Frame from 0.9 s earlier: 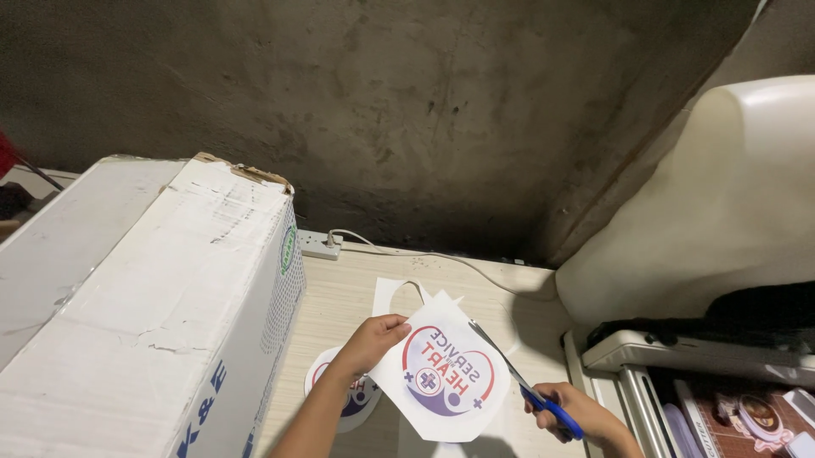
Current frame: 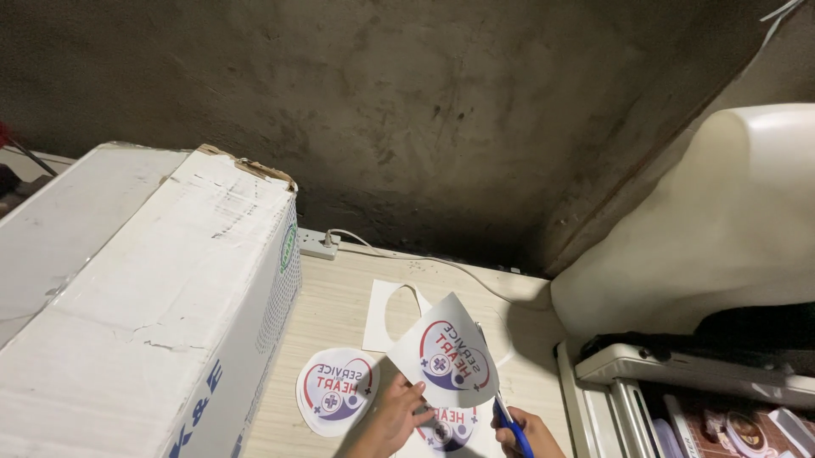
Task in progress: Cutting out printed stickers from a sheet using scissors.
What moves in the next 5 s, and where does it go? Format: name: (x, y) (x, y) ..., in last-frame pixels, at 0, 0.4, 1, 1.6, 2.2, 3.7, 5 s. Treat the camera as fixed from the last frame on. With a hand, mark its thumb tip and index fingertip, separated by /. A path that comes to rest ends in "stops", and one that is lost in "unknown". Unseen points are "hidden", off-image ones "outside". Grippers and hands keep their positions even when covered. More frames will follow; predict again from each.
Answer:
blue-handled scissors: (504, 417) (499, 399) (496, 403) (495, 399) (493, 413) (527, 404) (533, 402)
paper piece with Service Heart logo: (446, 355) (440, 362) (440, 346) (440, 348) (443, 357) (430, 381) (438, 386)
left hand: (423, 381)/(425, 377) (413, 376)/(416, 363) (395, 348)/(400, 337) (396, 345)/(402, 335) (396, 347)/(396, 346) (394, 346)/(403, 347) (405, 343)/(411, 347)
right hand: (492, 431)/(494, 428) (494, 430)/(494, 431) (498, 429)/(482, 417) (484, 418)/(481, 415) (487, 418)/(471, 415) (535, 440)/(527, 432) (551, 442)/(540, 428)

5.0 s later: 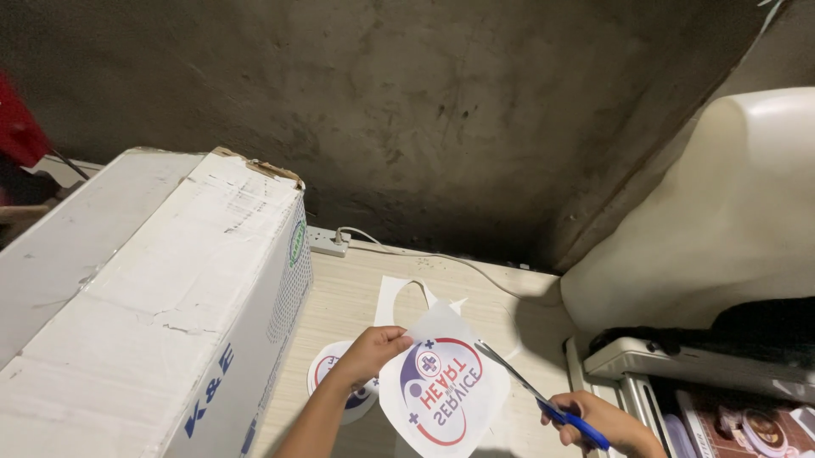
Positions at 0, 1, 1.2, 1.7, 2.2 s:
blue-handled scissors: (540, 399) (524, 396) (523, 396) (520, 391) (514, 386)
right hand: (557, 439)/(547, 426) (528, 429)/(525, 418) (525, 427)/(525, 417) (532, 418)/(516, 412) (518, 417)/(521, 408)

